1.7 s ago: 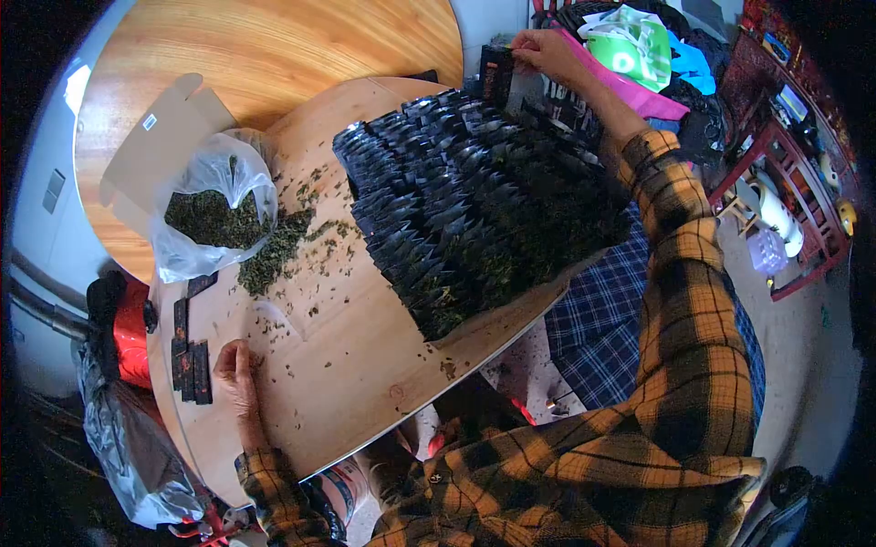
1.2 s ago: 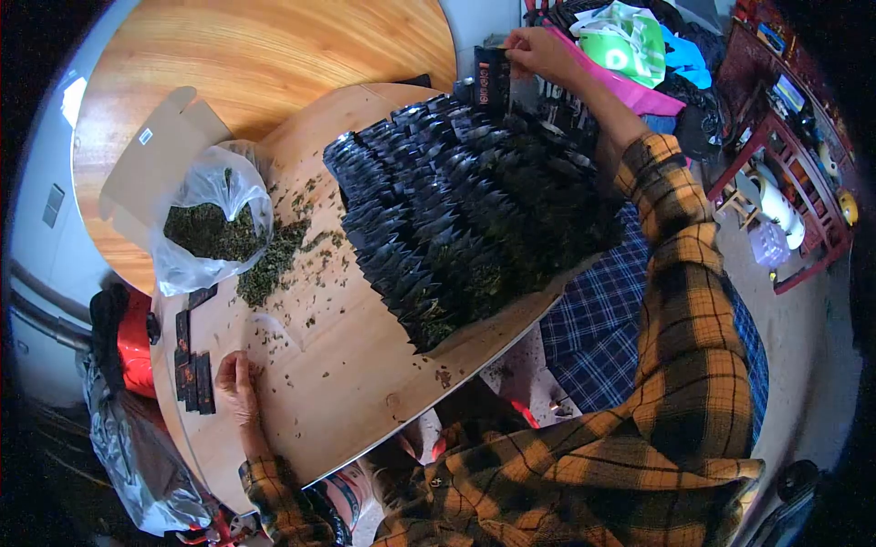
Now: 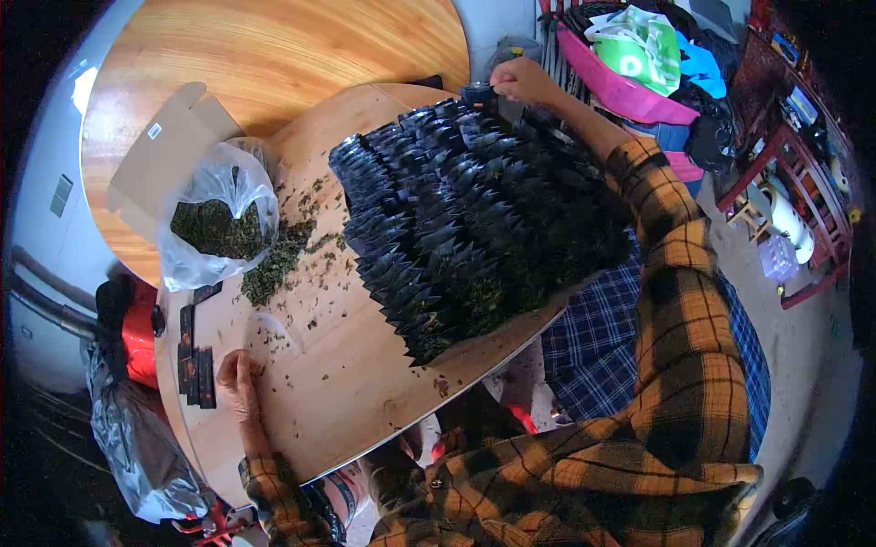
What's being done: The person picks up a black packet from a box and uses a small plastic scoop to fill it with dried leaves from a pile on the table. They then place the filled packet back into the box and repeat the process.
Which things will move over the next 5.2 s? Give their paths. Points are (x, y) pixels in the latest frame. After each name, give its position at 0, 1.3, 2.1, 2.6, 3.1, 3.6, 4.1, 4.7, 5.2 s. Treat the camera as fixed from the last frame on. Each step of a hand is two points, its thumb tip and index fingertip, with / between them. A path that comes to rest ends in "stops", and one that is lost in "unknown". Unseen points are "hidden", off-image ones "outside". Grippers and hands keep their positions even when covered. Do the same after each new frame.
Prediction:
black foil packet: (207, 377) (207, 377) (207, 377) (207, 377) (207, 377) (206, 389) (206, 365) (235, 326) (246, 338)
left hand: (243, 354)/(247, 357) (243, 353)/(247, 355) (242, 356)/(249, 358) (245, 355)/(249, 354) (247, 357)/(246, 350) (270, 358)/(256, 339) (270, 355)/(256, 335) (249, 362)/(201, 349) (263, 363)/(231, 341)
right hand: (496, 88)/(495, 87) (488, 98)/(486, 95) (491, 79)/(488, 74) (230, 291)/(227, 277) (209, 384)/(203, 372) (210, 415)/(198, 381) (213, 399)/(219, 388) (223, 326)/(236, 324) (228, 331)/(238, 340)

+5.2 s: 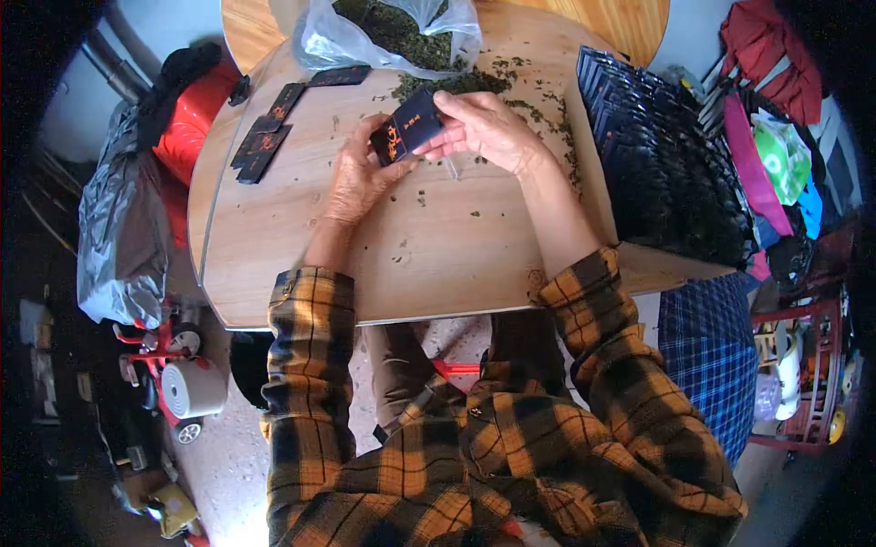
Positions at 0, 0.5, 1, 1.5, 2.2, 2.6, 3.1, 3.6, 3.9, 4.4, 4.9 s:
black foil packet: (408, 127) (419, 136) (434, 146) (429, 148) (389, 118) (346, 108) (327, 112) (333, 111) (345, 110) (377, 116) (386, 124)
clear plastic scoop: (450, 164) (450, 164) (450, 164) (450, 164) (450, 164) (434, 140) (428, 114) (428, 123) (454, 106) (452, 82) (420, 97)
left hand: (414, 161)/(391, 119) (413, 170)/(394, 125) (424, 173)/(419, 124) (426, 178)/(415, 127) (398, 152)/(377, 116) (373, 134)/(349, 112) (354, 130)/(333, 117) (356, 131)/(333, 119) (363, 135)/(339, 119) (383, 150)/(363, 120) (390, 161)/(373, 128)
right hand: (442, 94)/(420, 117) (448, 121)/(433, 126) (455, 138)/(434, 134) (440, 142)/(430, 139) (456, 123)/(467, 124) (450, 145)/(464, 150) (446, 120)/(442, 122) (443, 108)/(438, 118) (466, 96)/(462, 102) (489, 70)/(475, 72) (446, 83)/(444, 84)

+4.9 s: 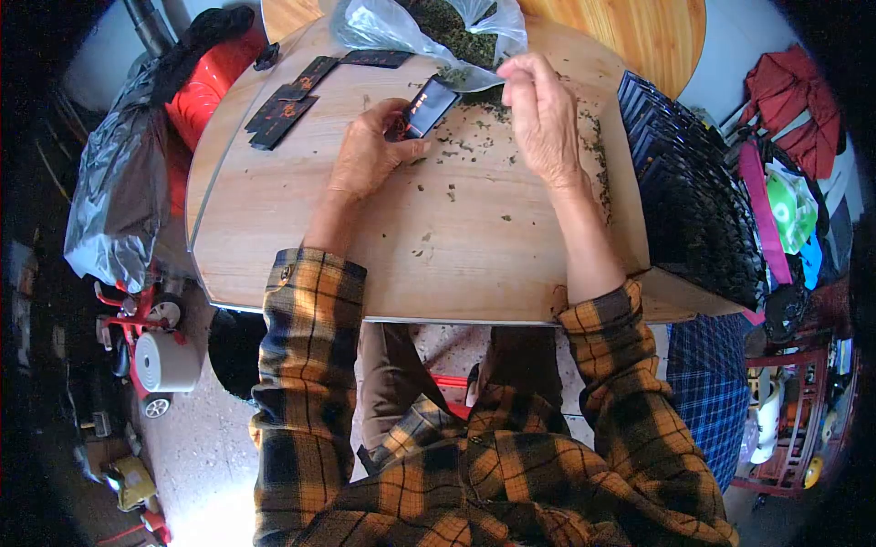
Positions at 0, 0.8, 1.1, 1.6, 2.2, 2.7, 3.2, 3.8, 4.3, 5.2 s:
black foil packet: (424, 109) (415, 101) (408, 96) (410, 95) (419, 102) stops
clear plastic scoop: (482, 81) (538, 112) (526, 109) (506, 84) (460, 63) (406, 75) (481, 61) (499, 104) (506, 78) (404, 71)
left hand: (426, 146)/(412, 109) (430, 138)/(416, 108) (422, 130)/(404, 104) (418, 129)/(402, 104) (417, 140)/(403, 108) stops
right hand: (513, 72)/(507, 74) (552, 79)/(557, 86) (540, 83)/(547, 91) (544, 85)/(531, 90) (533, 58)/(509, 67) (482, 77)/(477, 75) (522, 70)/(520, 64) (522, 86)/(523, 100) (532, 78)/(523, 83) (474, 80)/(470, 76)

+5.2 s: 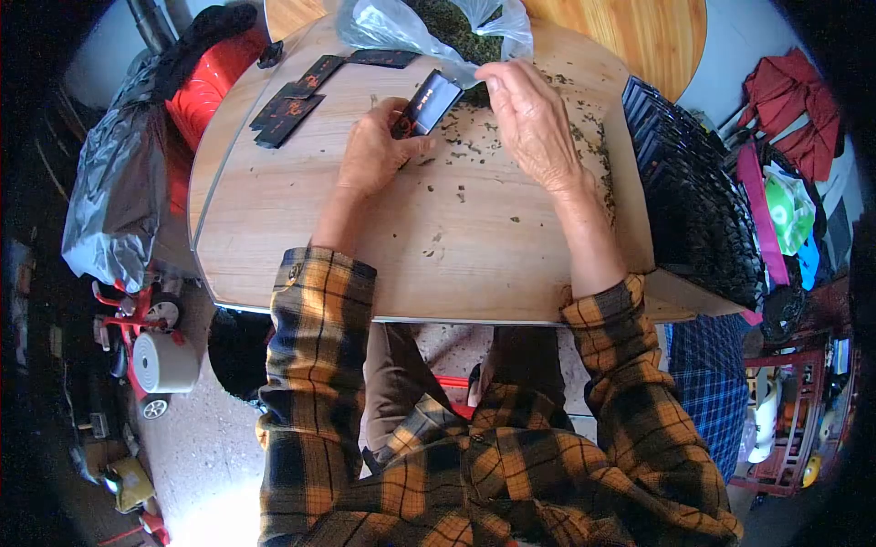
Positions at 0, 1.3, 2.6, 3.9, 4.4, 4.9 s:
black foil packet: (428, 105) (427, 103) (431, 106) (406, 90) (410, 91) (430, 98)
clear plastic scoop: (467, 75) (538, 90) (469, 74) (554, 104) (529, 101) (526, 67)
left hand: (430, 143)/(411, 111) (429, 137)/(410, 109) (434, 143)/(415, 111) (433, 122)/(415, 96) (434, 125)/(410, 100) (440, 139)/(426, 105)
right hand: (490, 84)/(485, 79) (565, 91)/(552, 91) (481, 82)/(470, 65) (566, 99)/(571, 104) (550, 91)/(538, 98) (572, 61)/(549, 63)

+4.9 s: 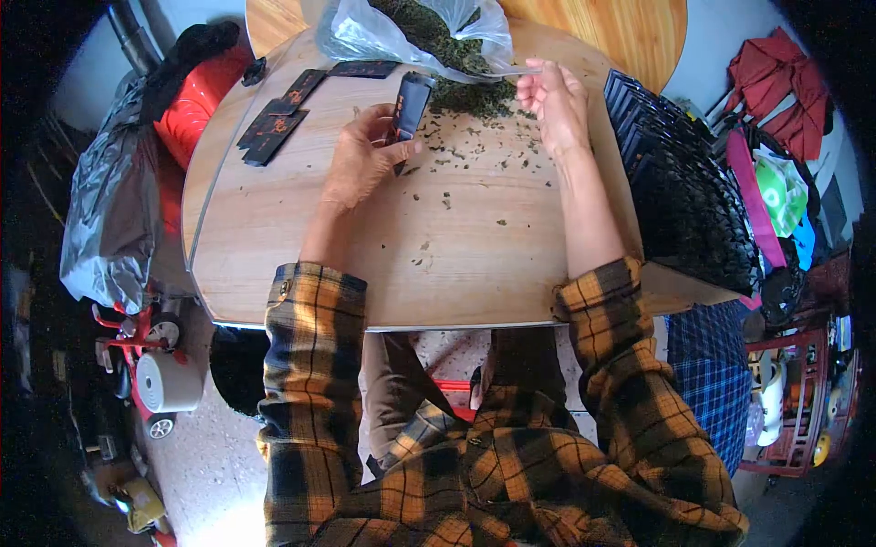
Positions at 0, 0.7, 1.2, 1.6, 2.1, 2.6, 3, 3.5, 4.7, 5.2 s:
black foil packet: (409, 108) (418, 118) (413, 107) (374, 92) (333, 91) (335, 93) (345, 96) (379, 103) (399, 113) (405, 117)
clear plastic scoop: (504, 70) (442, 82) (482, 77) (460, 158) (464, 125) (472, 113) (473, 112) (520, 114) (477, 68) (443, 75)
left hand: (422, 148)/(406, 115) (427, 154)/(409, 123) (428, 150)/(419, 106) (405, 127)/(389, 92) (368, 108)/(336, 96) (370, 110)/(341, 97) (378, 113)/(351, 101) (406, 128)/(382, 108) (405, 146)/(391, 115) (411, 151)/(397, 119)
right hand: (549, 60)/(526, 63) (459, 73)/(453, 68) (512, 68)/(504, 67) (478, 126)/(472, 134) (474, 122)/(466, 123) (504, 110)/(493, 106) (499, 112)/(490, 106) (535, 103)/(536, 101) (516, 62)/(504, 66) (465, 80)/(455, 68)

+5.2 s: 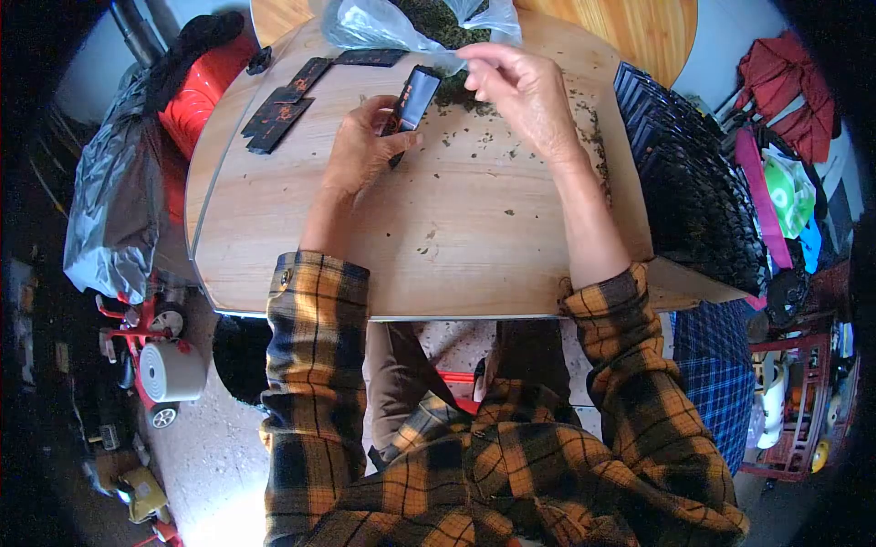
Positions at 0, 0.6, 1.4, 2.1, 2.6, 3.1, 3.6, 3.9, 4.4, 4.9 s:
black foil packet: (412, 104) (410, 96) (407, 95) (389, 89) (391, 89) (414, 97) (424, 105) (422, 104) (412, 91) (407, 88)
clear plastic scoop: (452, 62) (501, 61) (566, 118) (535, 88) (519, 91) (504, 51) (472, 56) (456, 52) (480, 88) (478, 108)
left hand: (418, 139)/(404, 106) (425, 133)/(416, 86) (427, 131)/(413, 95) (420, 117)/(396, 93) (421, 119)/(397, 93) (426, 131)/(414, 99) (434, 142)/(418, 107) (432, 140)/(414, 106) (428, 130)/(419, 82) (430, 132)/(422, 87)
right hand: (474, 66)/(463, 54) (520, 66)/(513, 56) (576, 100)/(579, 105) (545, 88)/(544, 83) (548, 80)/(542, 80) (551, 44)/(530, 45) (508, 41)/(493, 40) (485, 43)/(474, 39) (514, 73)/(500, 73) (505, 108)/(499, 112)

